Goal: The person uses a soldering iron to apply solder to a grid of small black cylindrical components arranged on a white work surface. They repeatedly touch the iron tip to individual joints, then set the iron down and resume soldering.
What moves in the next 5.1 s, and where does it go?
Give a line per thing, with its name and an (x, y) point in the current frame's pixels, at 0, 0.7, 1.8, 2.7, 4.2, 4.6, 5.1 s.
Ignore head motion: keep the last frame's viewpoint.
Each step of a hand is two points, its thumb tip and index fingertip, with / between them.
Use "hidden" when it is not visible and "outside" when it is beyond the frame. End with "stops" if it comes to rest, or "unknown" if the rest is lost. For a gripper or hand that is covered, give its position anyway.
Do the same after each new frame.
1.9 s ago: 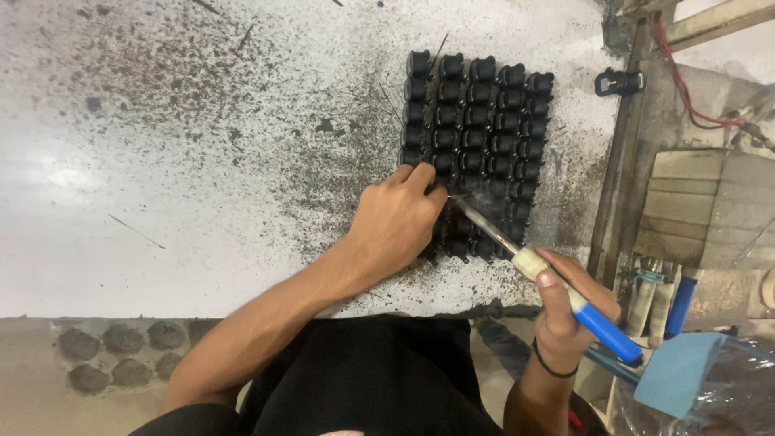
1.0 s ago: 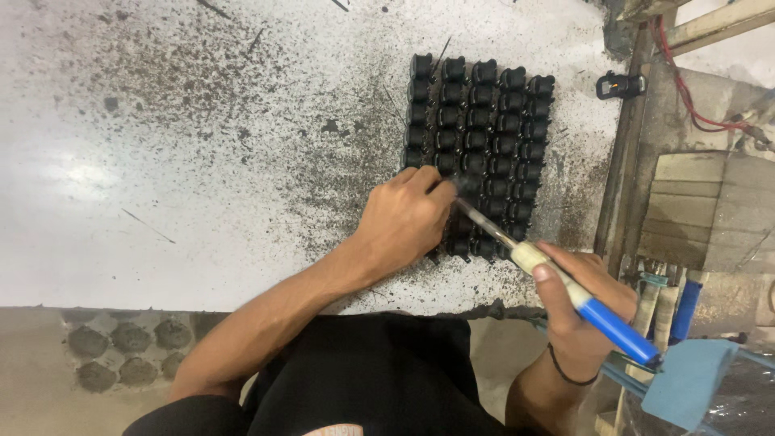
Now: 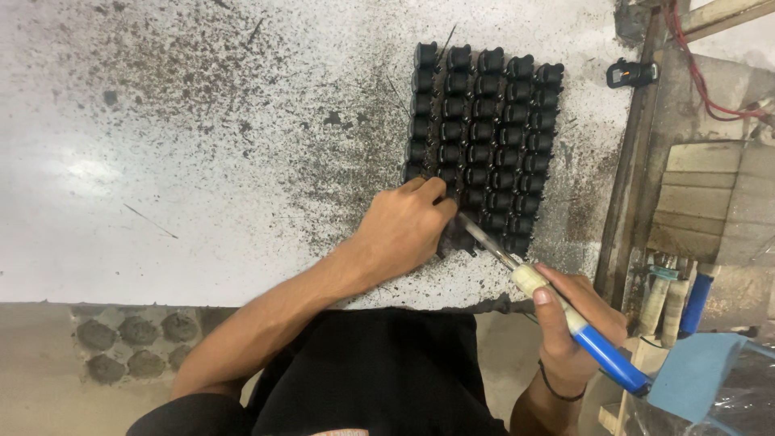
soldering iron with blue handle: (547, 298) (552, 307) (537, 326) (549, 297) (526, 356) (516, 352) (692, 388)
thin solder wire: (457, 214) (432, 198) (451, 226) (455, 217) (443, 250) (443, 244) (408, 356)
left hand: (431, 219)/(439, 213) (412, 218)/(420, 196) (441, 243)/(446, 232) (434, 232)/(443, 214) (421, 272)/(433, 253) (424, 270)/(434, 253) (386, 317)/(412, 325)
right hand: (540, 288)/(548, 261) (560, 303)/(560, 278) (519, 318)/(535, 289) (545, 292)/(552, 269) (515, 341)/(528, 317) (500, 335)/(510, 315) (696, 383)/(690, 355)

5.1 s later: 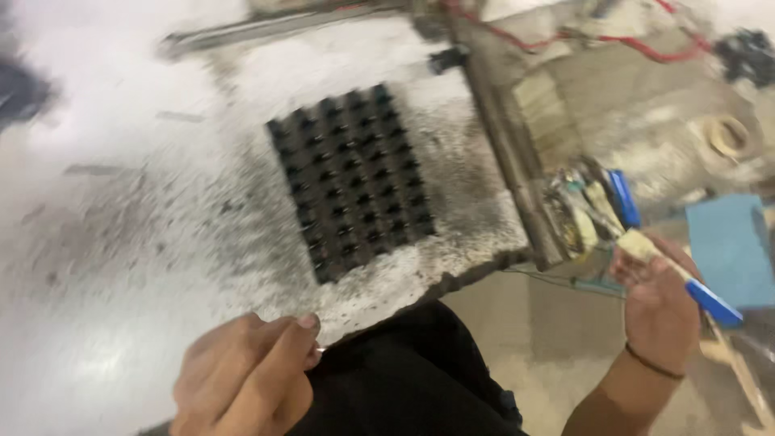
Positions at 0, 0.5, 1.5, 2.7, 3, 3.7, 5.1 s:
soldering iron with blue handle: (664, 266) (613, 186) (633, 184) stops
taped soldering iron with teal collar: (579, 218) (579, 218) (609, 253) (412, 296) (389, 301) (335, 304) (324, 280)
thin solder wire: (320, 349) (376, 332) (447, 310) (336, 271) (349, 276) (362, 272) (344, 251)
left hand: (295, 327)/(304, 321) (291, 305)/(293, 294) (438, 319)/(444, 308) (317, 289)/(324, 270) (336, 306)/(335, 276) (358, 298)/(355, 278) (340, 279)/(338, 251)
right hand: (666, 260)/(650, 238) (634, 174)/(622, 167) (589, 251)/(604, 249) (465, 317)/(465, 286) (461, 324)/(461, 293) (430, 319)/(428, 291) (432, 291)/(431, 261)

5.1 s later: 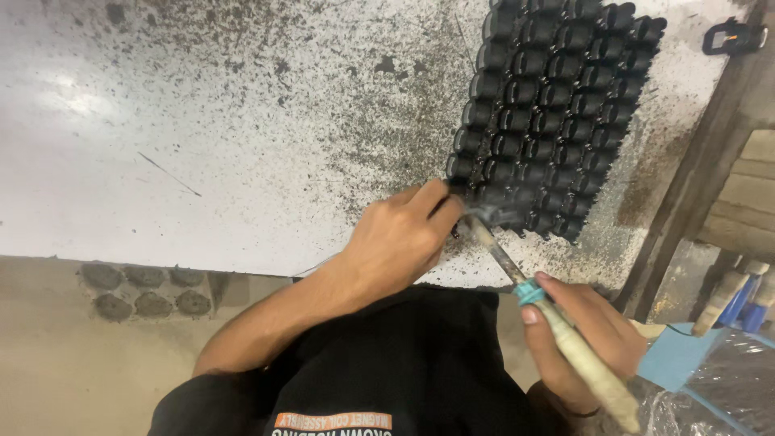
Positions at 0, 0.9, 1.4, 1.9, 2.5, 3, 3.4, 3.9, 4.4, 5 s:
taped soldering iron with teal collar: (539, 304) (552, 279) (544, 282) (565, 275) (565, 252) (562, 251) (585, 246) (577, 225) (566, 221) (580, 189)
thin solder wire: (464, 207) (473, 185) (472, 184) (475, 188) (485, 156) (489, 155) (484, 159) (495, 129) (499, 123) (510, 85)
left hand: (440, 231)/(459, 204) (446, 210)/(456, 187) (449, 213)/(455, 191) (446, 210)/(457, 188) (450, 183)/(459, 170) (461, 178)/(467, 167) (453, 187)/(467, 162) (461, 148)/(470, 133) (471, 150)/(482, 132) (492, 82)/(509, 63)
right hand: (531, 305)/(549, 276) (543, 278)/(559, 252) (531, 278)/(552, 253) (556, 273)/(578, 242) (572, 263)/(576, 234) (559, 250)/(571, 223) (583, 243)/(594, 214) (583, 231)/(590, 199) (558, 217)/(576, 190) (589, 194)/(600, 164)

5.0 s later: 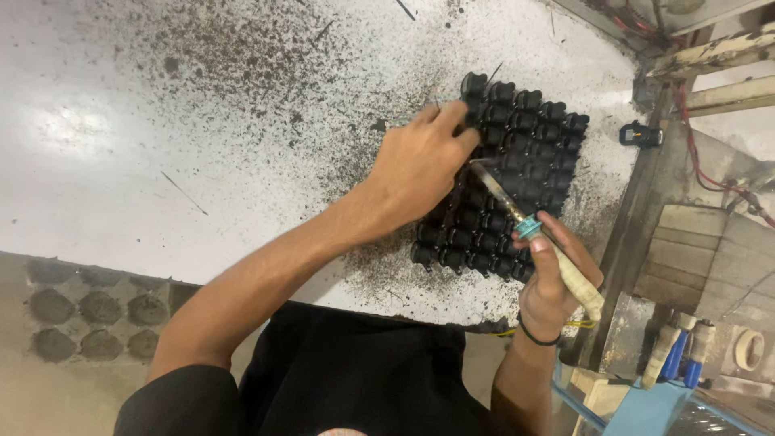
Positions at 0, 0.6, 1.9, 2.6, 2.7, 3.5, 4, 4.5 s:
taped soldering iron with teal collar: (534, 235) (527, 228) (541, 214) (540, 205) (542, 206) (551, 182) (551, 180) (570, 184)
thin solder wire: (476, 145) (470, 157) (473, 135) (482, 133) (479, 132) (477, 112) (487, 116) (503, 90)
left hand: (462, 141)/(475, 129) (441, 170)/(443, 168) (446, 144)/(456, 136) (463, 149)/(467, 140) (460, 143)/(466, 136) (448, 127)/(458, 119) (459, 131)/(469, 122) (479, 103)/(492, 86)
right hand: (541, 239)/(549, 215) (531, 230)/(543, 206) (549, 211)/(555, 189) (542, 195)/(548, 170) (543, 197)/(549, 172) (558, 186)/(559, 163) (551, 174)/(555, 151) (569, 177)/(571, 152)

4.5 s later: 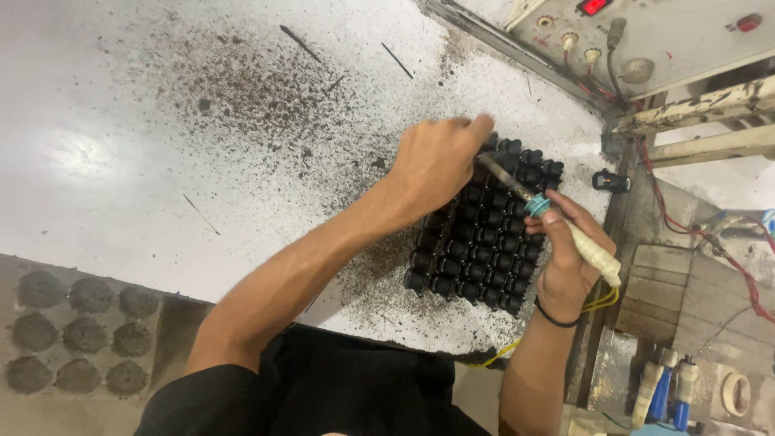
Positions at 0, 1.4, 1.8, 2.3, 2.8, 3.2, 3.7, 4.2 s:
taped soldering iron with teal collar: (545, 212) (532, 192) (548, 206) (588, 421) (617, 374) (624, 363) stops
soldering iron with cream handle: (649, 380) (649, 380) (649, 380) (649, 380) (649, 380) (633, 370) (541, 385) (511, 341)
thin solder wire: (488, 136) (478, 136) (459, 126) (444, 232) (429, 330) (422, 331) (478, 384) (483, 365)
left hand: (467, 146)/(479, 132) (463, 150)/(472, 138) (458, 125)/(451, 125) (426, 108)/(431, 107) (417, 324)/(428, 322) (416, 330)/(423, 326) (468, 378)/(479, 376) (478, 356)/(487, 355)
right hand: (548, 212)/(549, 190) (536, 188)/(537, 171) (552, 201)/(553, 182) (591, 428)/(576, 398) (573, 352)/(589, 351) (602, 352)/(617, 363) (507, 382)/(525, 379) (463, 371)/(491, 323)

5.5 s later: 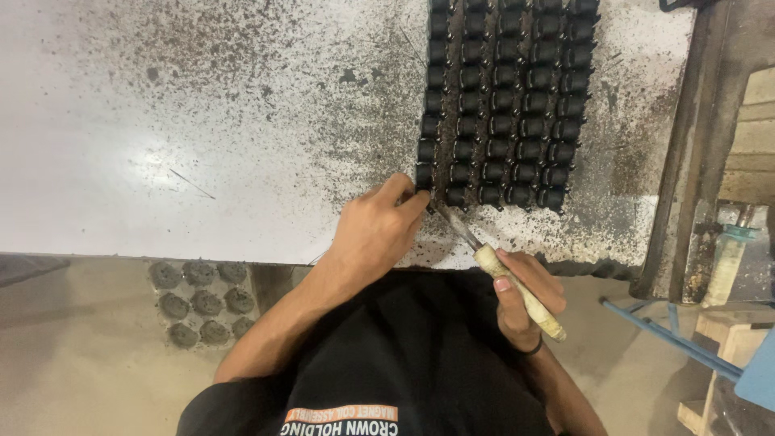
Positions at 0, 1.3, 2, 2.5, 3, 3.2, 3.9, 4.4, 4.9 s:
soldering iron with cream handle: (493, 264) (505, 259) (549, 253) (500, 238) (502, 235) (506, 237) (510, 234) (524, 218) (503, 216)
thin solder wire: (431, 200) (431, 198) (429, 194) (433, 173) (437, 174) (434, 173) (435, 169) (471, 168) (444, 150)
left hand: (420, 213)/(426, 196) (422, 214)/(426, 195) (419, 204)/(420, 194) (420, 186)/(429, 175) (416, 188)/(425, 176) (420, 191)/(426, 177) (421, 182)/(427, 172) (419, 188)/(432, 167) (421, 162)/(434, 153)
right hand: (502, 279)/(503, 250) (514, 277)/(510, 247) (565, 270)/(558, 240) (517, 256)/(517, 233) (523, 248)/(521, 228) (529, 251)/(526, 229) (528, 250)/(524, 228) (557, 237)/(548, 212) (532, 235)/(521, 210)

